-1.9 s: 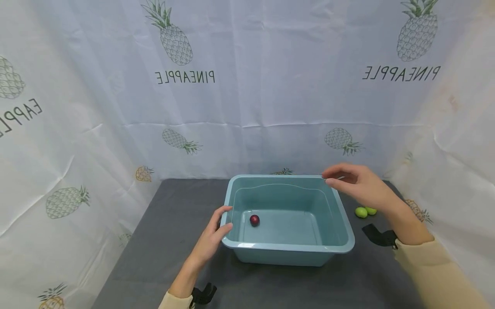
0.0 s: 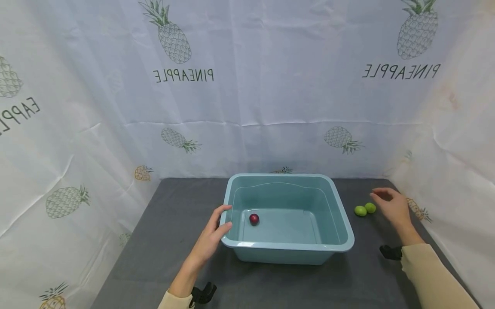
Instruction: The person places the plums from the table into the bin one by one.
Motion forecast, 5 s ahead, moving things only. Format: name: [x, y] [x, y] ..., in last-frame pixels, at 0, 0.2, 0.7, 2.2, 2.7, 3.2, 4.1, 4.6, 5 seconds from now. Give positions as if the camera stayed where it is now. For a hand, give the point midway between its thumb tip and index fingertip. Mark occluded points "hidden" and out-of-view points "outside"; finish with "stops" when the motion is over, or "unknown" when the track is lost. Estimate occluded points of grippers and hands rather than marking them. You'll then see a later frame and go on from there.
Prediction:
green plum: [370, 208] [370, 208] [370, 208] [369, 209] [363, 210] [358, 207] [351, 196] [342, 189] [330, 185]
right hand: [377, 194] [377, 197] [374, 204] [371, 206] [366, 208] [360, 208] [352, 196] [343, 191] [330, 186]

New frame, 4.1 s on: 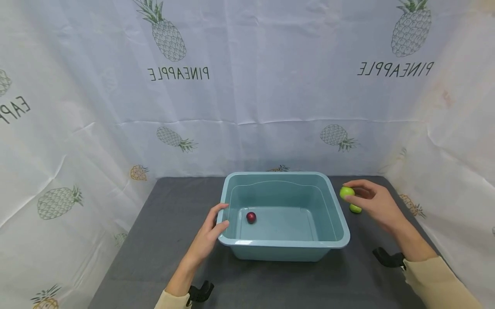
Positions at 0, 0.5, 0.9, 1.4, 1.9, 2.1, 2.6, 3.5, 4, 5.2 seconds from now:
green plum: [346, 193] [337, 187] [325, 184] [310, 178] [290, 169] [284, 168] [277, 170] [265, 185] [261, 197] [244, 232]
right hand: [348, 193] [338, 188] [326, 184] [308, 179] [290, 170] [284, 169] [274, 171] [262, 188] [257, 200] [255, 200]

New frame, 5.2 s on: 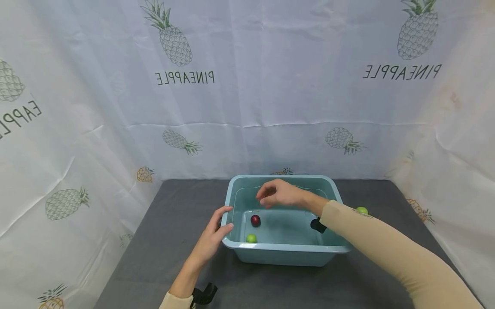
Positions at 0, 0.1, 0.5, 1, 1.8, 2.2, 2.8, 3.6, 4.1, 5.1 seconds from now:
right hand: [259, 203] [259, 199] [264, 187] [283, 177] [319, 178] [339, 177] [358, 182] [365, 195] [367, 201] [368, 211]

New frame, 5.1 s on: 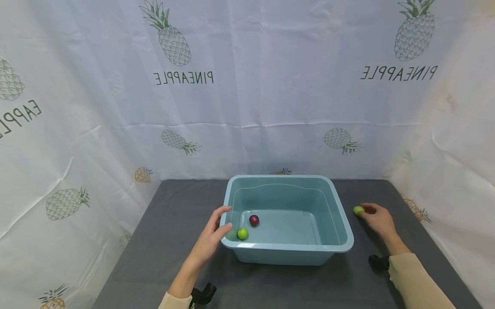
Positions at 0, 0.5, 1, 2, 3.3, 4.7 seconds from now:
green plum: [359, 210] [359, 210] [354, 205] [348, 196] [336, 180] [303, 164]
right hand: [366, 211] [363, 210] [358, 204] [352, 196] [338, 181] [304, 167]

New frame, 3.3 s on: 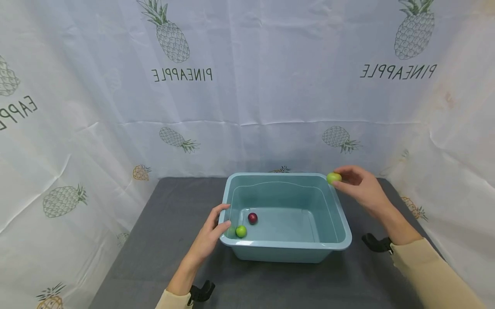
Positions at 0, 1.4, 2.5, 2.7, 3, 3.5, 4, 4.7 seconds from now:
green plum: [334, 179] [303, 162] [272, 179] [268, 185] [263, 192] [263, 202] [261, 206] [277, 213]
right hand: [336, 179] [302, 166] [267, 183] [263, 189] [259, 197] [257, 208] [256, 211] [258, 201]

